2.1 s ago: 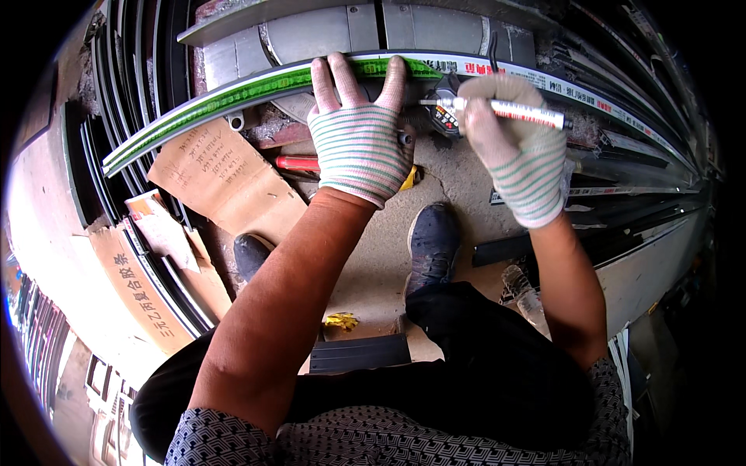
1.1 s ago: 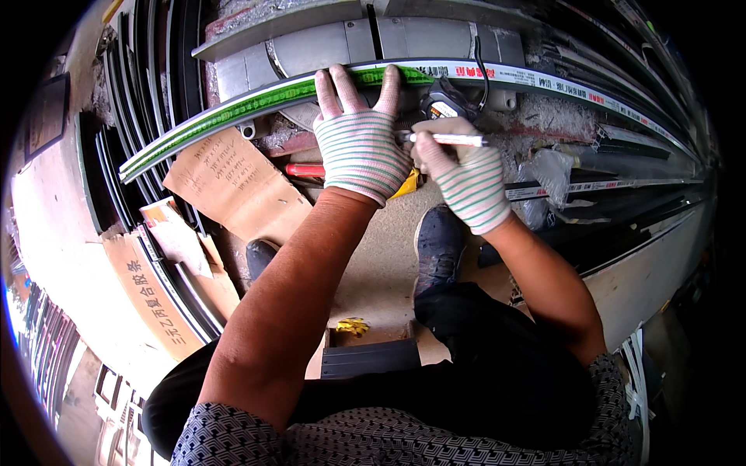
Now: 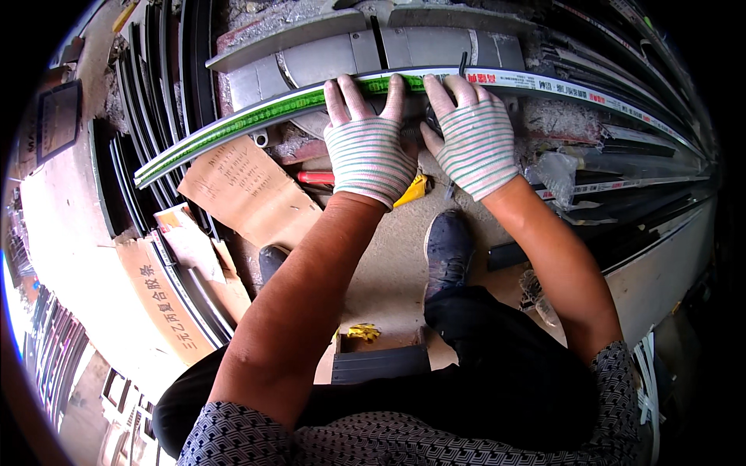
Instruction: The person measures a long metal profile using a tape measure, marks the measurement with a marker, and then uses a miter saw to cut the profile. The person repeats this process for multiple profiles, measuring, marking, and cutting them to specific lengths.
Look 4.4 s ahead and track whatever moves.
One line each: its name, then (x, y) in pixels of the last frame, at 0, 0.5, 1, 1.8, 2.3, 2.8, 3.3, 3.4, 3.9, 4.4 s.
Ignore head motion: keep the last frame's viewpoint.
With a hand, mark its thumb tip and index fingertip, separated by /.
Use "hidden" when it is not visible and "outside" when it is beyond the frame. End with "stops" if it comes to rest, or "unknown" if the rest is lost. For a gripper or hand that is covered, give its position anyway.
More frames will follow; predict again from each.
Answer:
black tape measure with green blade: (436, 118) (434, 117) (440, 121) (418, 232) (429, 215) stops
long metal profile with white printed film: (451, 75) (451, 75) (451, 75) (442, 78) (444, 81) (427, 85) (429, 86) (421, 84) stops
left hand: (406, 136)/(396, 76) (397, 134)/(392, 76) (388, 134)/(382, 79) (247, 138)/(226, 97) (240, 141)/(230, 115) (242, 140)/(232, 111) (149, 160)/(137, 170) (145, 165)/(142, 176) stops
right hand: (432, 126)/(433, 79) (429, 112)/(436, 80) (424, 124)/(432, 86) (415, 243)/(398, 213) (443, 172)/(439, 148) (553, 101)/(551, 70) stops

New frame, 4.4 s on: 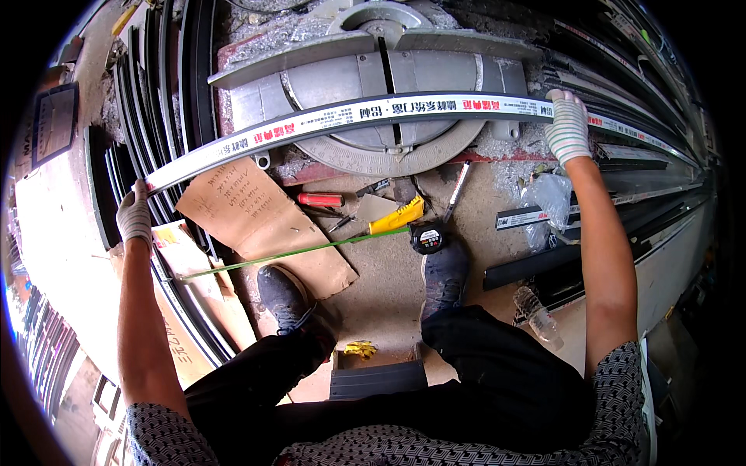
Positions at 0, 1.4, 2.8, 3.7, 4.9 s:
long metal profile with white printed film: (424, 106) (424, 88) (420, 65) (412, 64) (409, 65)
left hand: (140, 179)/(143, 190) (231, 145)/(218, 117) (239, 116)/(224, 96) stops
right hand: (549, 120)/(550, 96) (547, 109)/(545, 83) (550, 95)/(549, 64) (533, 88)/(533, 43) (534, 89)/(531, 43)

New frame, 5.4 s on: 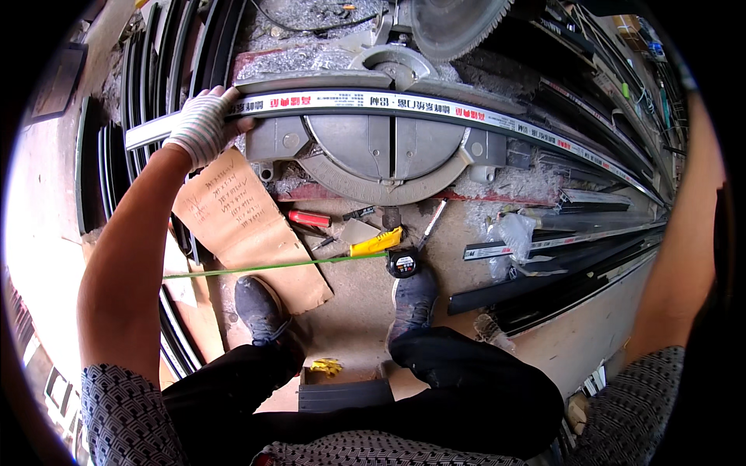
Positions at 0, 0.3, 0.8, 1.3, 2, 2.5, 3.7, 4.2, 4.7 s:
long metal profile with white printed film: (406, 104) (408, 102) (390, 102) stops
miter saw head with silver guard and teal handle: (457, 23) (472, 39) (514, 98) (498, 127) (496, 130) (495, 128) stops

